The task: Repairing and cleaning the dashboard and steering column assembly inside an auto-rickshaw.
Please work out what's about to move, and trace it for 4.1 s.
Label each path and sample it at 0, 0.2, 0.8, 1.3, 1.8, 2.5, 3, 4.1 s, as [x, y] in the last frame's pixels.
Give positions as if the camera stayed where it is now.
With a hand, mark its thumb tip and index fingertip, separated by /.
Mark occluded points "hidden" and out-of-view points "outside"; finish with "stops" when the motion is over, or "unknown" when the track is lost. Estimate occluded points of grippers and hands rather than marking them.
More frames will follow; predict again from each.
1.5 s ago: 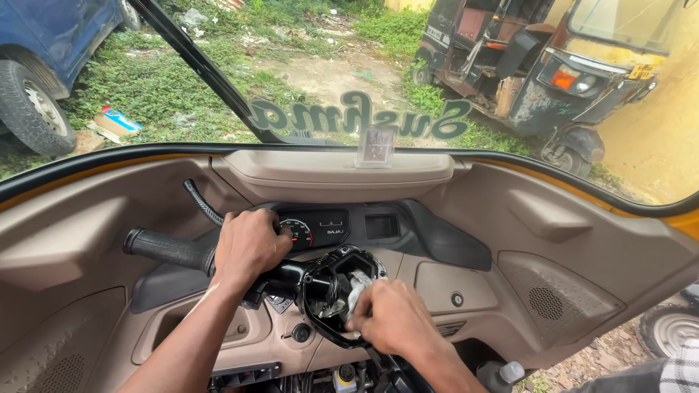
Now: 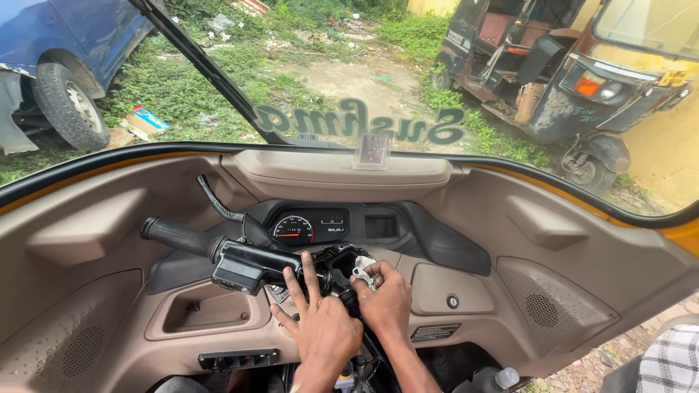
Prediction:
white cleaning rag: [364, 271] [365, 273] [365, 272] [361, 271] [344, 292] [312, 287] [359, 262] [360, 263]
black handlebar with open central housing: [339, 284] [341, 286] [342, 287] [332, 290] [332, 290] [328, 296] [336, 288] [331, 284]
left hand: [347, 326]/[337, 320] [344, 316]/[338, 311] [332, 311]/[328, 300] unknown
right hand: [355, 279]/[367, 279] [355, 280]/[368, 280] [356, 279]/[366, 281] [352, 277]/[359, 294] [336, 317]/[342, 286] [323, 283]/[319, 274] [370, 268]/[366, 260] [368, 275]/[358, 265]

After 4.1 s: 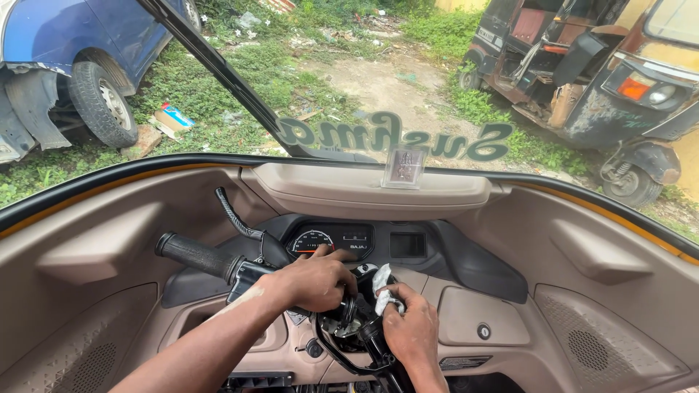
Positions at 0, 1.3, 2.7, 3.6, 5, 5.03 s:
white cleaning rag: [383, 290] [382, 286] [381, 283] [382, 284] [279, 206] [280, 207]
black handlebar with open central housing: [352, 314] [351, 313] [350, 312] [351, 311] [346, 294] [344, 294]
left hand: [332, 293]/[353, 297] [339, 288]/[348, 296] [342, 287]/[342, 285] [348, 284]/[350, 285] [286, 211]/[279, 206] [287, 212]/[281, 206]
right hand: [393, 305]/[381, 293] [390, 303]/[378, 293] [391, 303]/[380, 293] [391, 301]/[380, 290] [352, 273]/[362, 292] [349, 271]/[359, 295]

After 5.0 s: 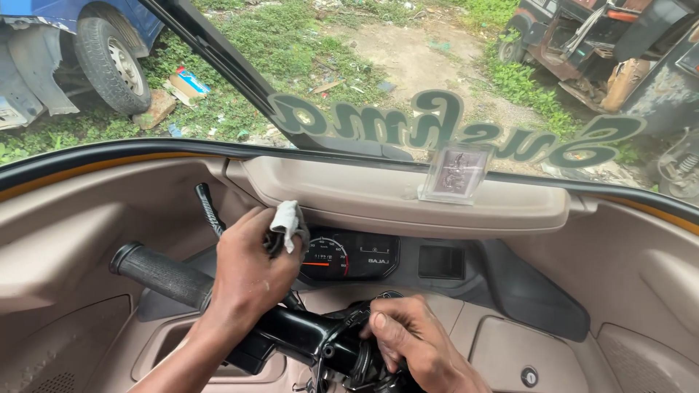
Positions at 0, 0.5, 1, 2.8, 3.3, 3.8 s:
white cleaning rag: [286, 225] [292, 230] [295, 233] [286, 294] [303, 290] [332, 290]
black handlebar with open central housing: [366, 351] [358, 353] [358, 351] [345, 386] [355, 370] [388, 366]
left hand: [295, 232]/[287, 222] [300, 234]/[292, 222] [304, 234]/[298, 221] [293, 281]/[269, 266] [305, 264]/[284, 260] [341, 270]/[325, 254]
right hand: [373, 319]/[384, 348] [371, 319]/[375, 346] [352, 327]/[381, 346] outside unknown

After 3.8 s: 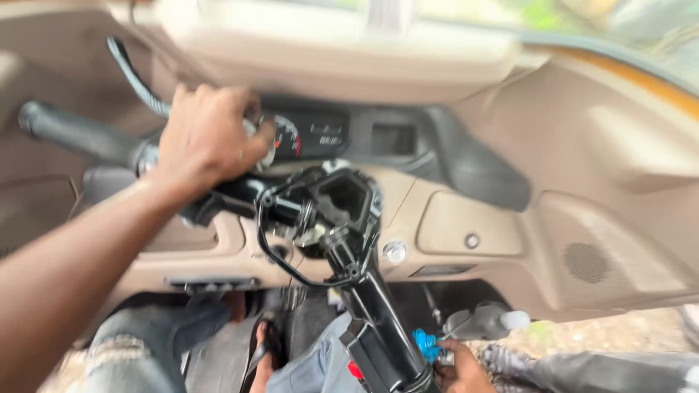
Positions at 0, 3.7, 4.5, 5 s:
white cleaning rag: [262, 147] [169, 252] stops
blue oil can with long spout: [426, 346] outside outside outside
left hand: [270, 125]/[253, 111] [314, 208]/[281, 179] [304, 217]/[289, 190] [294, 205]/[307, 188]
right hand: [438, 343]/[427, 357] [416, 345]/[407, 346] [421, 345]/[411, 346] [422, 341]/[413, 353]

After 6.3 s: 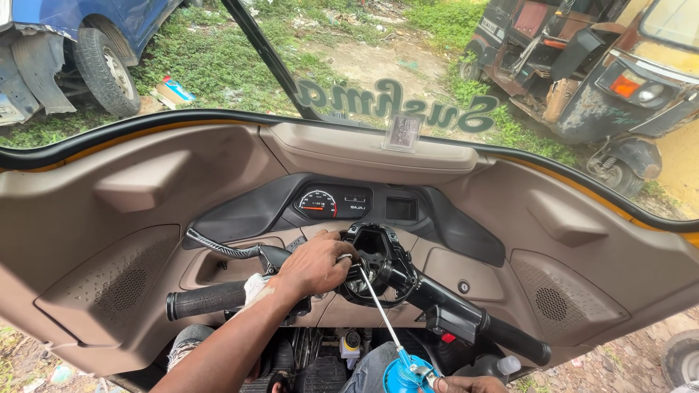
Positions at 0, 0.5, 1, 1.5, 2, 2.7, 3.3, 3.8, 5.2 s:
blue oil can with long spout: [408, 377] [407, 375] [406, 378] [422, 390] outside outside outside outside outside
left hand: [343, 263]/[355, 261] [345, 262]/[358, 260] [342, 262]/[356, 260] [350, 257]/[361, 257] [350, 263]/[361, 260] [352, 265]/[364, 261] [377, 253]/[385, 259] [374, 266]/[385, 267] [380, 261]/[384, 258]
right hand: [441, 380]/[436, 383] [439, 370]/[430, 383] [437, 370]/[426, 385] [442, 367]/outside [446, 372]/outside [452, 373]/outside [435, 392]/outside [365, 372]/[344, 392] [378, 377]/outside

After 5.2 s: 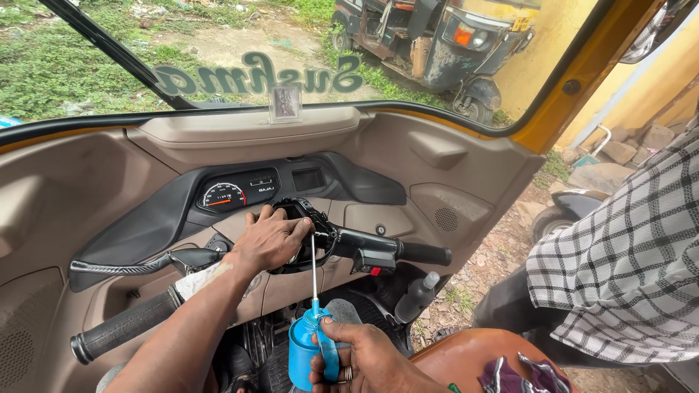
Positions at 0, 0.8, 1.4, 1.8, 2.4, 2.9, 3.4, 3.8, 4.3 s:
blue oil can with long spout: [311, 349] [301, 351] [305, 348] [305, 350] [316, 347] [321, 347] [337, 332] stops
left hand: [304, 226]/[309, 224] [303, 224]/[304, 227] [308, 221]/[310, 223] [309, 222]/[309, 224] [309, 223]/[313, 232] [314, 225]/[308, 228] [314, 214]/[310, 227] [314, 208]/[312, 227] [309, 200]/[301, 220]
right hand: [329, 319]/[314, 342] [319, 324]/[303, 344] [327, 319]/[309, 340] [327, 318]/[311, 341] [334, 311]/[320, 338] [338, 304]/[330, 330] [360, 298]/[351, 322] stops

